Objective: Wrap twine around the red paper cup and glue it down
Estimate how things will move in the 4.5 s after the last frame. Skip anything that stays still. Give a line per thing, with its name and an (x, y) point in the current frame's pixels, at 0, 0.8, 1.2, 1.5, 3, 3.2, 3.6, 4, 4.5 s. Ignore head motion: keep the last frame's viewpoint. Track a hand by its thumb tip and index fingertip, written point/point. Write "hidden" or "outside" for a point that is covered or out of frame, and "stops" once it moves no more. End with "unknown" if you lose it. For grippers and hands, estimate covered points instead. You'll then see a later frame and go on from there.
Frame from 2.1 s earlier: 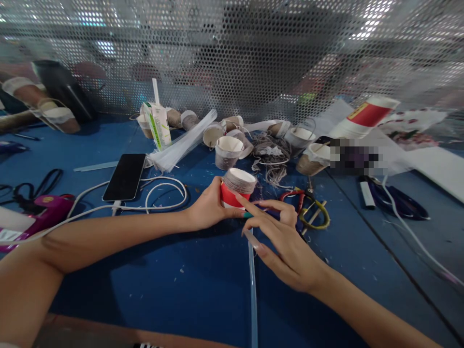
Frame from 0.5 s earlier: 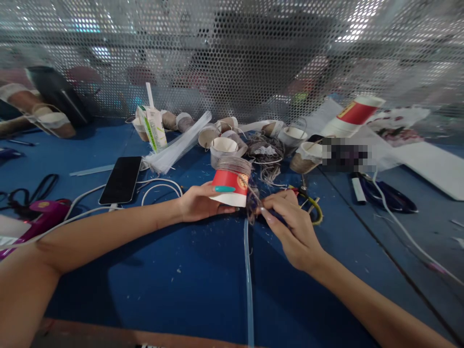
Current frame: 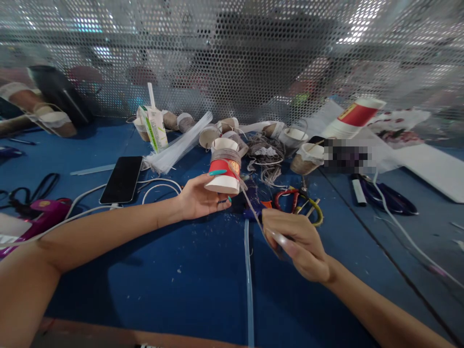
red paper cup: (224, 173) (231, 182) (223, 172) (226, 176) (226, 184) (223, 182) (225, 184) (228, 186) (230, 188)
blue hot glue gun: (254, 204) (254, 204) (254, 204) (254, 204) (288, 200) (293, 212) (285, 218) (284, 222) (283, 226)
gray-brown twine strand: (250, 205) (245, 204) (245, 206) (227, 220) (223, 230) (224, 228) (222, 232) stops
left hand: (213, 176)/(230, 177) (219, 189)/(238, 187) (215, 173)/(229, 176) (216, 185)/(235, 182) (235, 202)/(236, 183) (235, 195)/(233, 182) (234, 199)/(236, 183) (231, 202)/(237, 188) (232, 206)/(241, 191)
right hand: (273, 233)/(281, 254) (244, 217)/(242, 224) (249, 250)/(237, 238) (283, 222)/(271, 203) (267, 204)/(269, 204) (262, 210)/(269, 215) (266, 212)/(264, 221) (267, 217)/(272, 227) (266, 219)/(281, 233)

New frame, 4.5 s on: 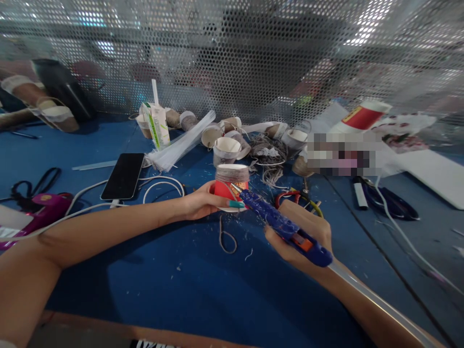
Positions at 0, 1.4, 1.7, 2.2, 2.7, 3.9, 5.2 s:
red paper cup: (232, 188) (229, 184) (229, 183) (227, 181) (227, 181) (236, 191) (238, 199)
blue hot glue gun: (285, 227) (292, 222) (291, 219) (277, 199) (265, 206) (266, 212) (266, 212)
gray-brown twine strand: (223, 232) (223, 232) (223, 232) (223, 231) (222, 228) (258, 203) (255, 211)
left hand: (234, 206)/(242, 191) (228, 199)/(239, 186) (226, 199)/(237, 184) (226, 195)/(234, 183) (230, 194)/(237, 183) (225, 197)/(240, 192) (236, 217)/(248, 197)
right hand: (267, 220)/(283, 235) (273, 217)/(294, 235) (274, 214)/(292, 231) (274, 205)/(282, 208) (268, 211)/(267, 196) (285, 198)/(284, 190) (302, 214)/(289, 229)

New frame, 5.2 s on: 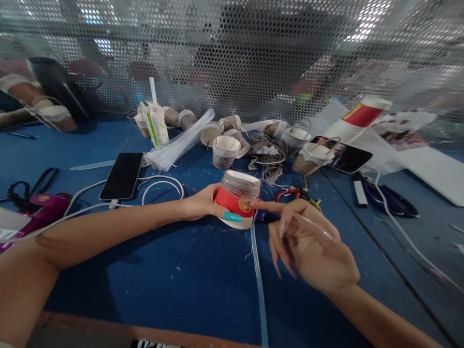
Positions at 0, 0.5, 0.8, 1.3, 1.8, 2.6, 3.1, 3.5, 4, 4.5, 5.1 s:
gray-brown twine strand: (255, 210) (242, 189) (242, 189) (240, 187) (241, 184) (257, 206) (257, 206) (255, 210) (256, 206) stops
right hand: (303, 213)/(289, 227) (294, 240)/(271, 239) (305, 230)/(279, 242) (289, 235)/(264, 240) (289, 231)/(263, 238) (317, 204)/(300, 219) (314, 195)/(297, 218) (307, 201)/(286, 218) (312, 199)/(294, 214) (316, 193)/(290, 210) (313, 200)/(288, 218)

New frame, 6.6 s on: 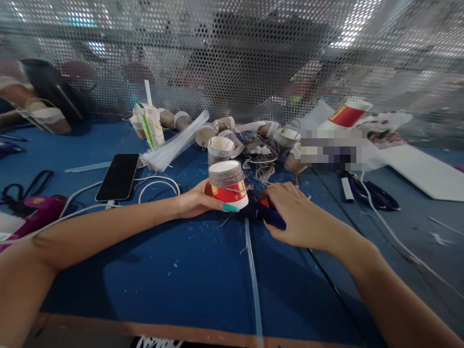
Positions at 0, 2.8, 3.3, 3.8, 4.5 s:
blue hot glue gun: (262, 210) hidden hidden hidden (289, 210)
gray-brown twine strand: (228, 178) (228, 215) stops
left hand: (227, 209)/(239, 186) (228, 196)/(235, 182) (228, 197)/(234, 183) (227, 195)/(236, 183) (225, 194)/(235, 185)

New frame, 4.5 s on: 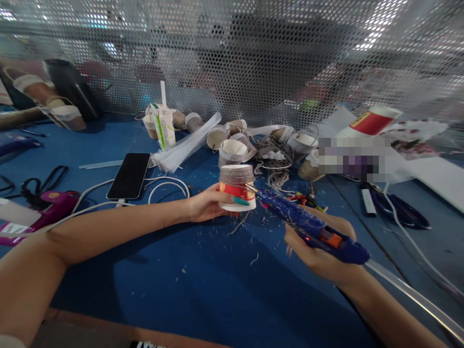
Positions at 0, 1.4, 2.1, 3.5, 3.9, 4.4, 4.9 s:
red paper cup: (237, 188) (236, 186) (239, 192) (240, 189) (241, 192) (242, 196) (244, 199)
blue hot glue gun: (308, 223) (280, 204) (277, 216) stops
gray-brown twine strand: (240, 221) (240, 222) (240, 225) (262, 203) (260, 206) (266, 211) (267, 212)
left hand: (238, 200)/(248, 191) (235, 198)/(247, 188) (234, 201)/(251, 196) (231, 191)/(253, 204) (228, 196)/(253, 207) (234, 203)/(255, 205) (242, 214)/(255, 203)
right hand: (287, 222)/(304, 240) (277, 212)/(288, 209) (270, 216)/(272, 200) (293, 229)/(297, 231) (291, 241)/(294, 229) (307, 223)/(313, 221) (283, 231)/(291, 230)

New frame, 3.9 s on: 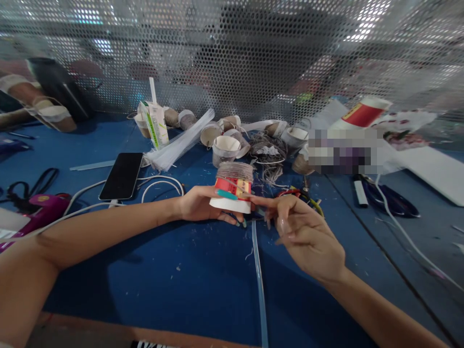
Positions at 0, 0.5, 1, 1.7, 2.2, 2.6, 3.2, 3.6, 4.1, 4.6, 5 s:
red paper cup: (233, 188) (235, 191) (236, 194) stops
gray-brown twine strand: (252, 200) (258, 206) (259, 207) (239, 184) (235, 183) (256, 208) (237, 186) stops
left hand: (220, 192)/(246, 202) (226, 198)/(248, 200) (234, 209)/(248, 198) (240, 212)/(248, 195) (238, 220)/(249, 202) (231, 221)/(250, 205) (237, 220)/(250, 203) (241, 221)/(250, 201) (244, 219)/(251, 202) (244, 221)/(251, 202) (239, 222)/(251, 201)
right hand: (283, 233)/(286, 222) (298, 215)/(304, 213) (275, 225)/(282, 223) (267, 227)/(265, 223) (262, 233)/(259, 233) (280, 219)/(285, 221) (267, 234)/(271, 233) (266, 230)/(265, 234) (266, 229)/(254, 232) (262, 231)/(250, 232) (264, 234)/(253, 240)

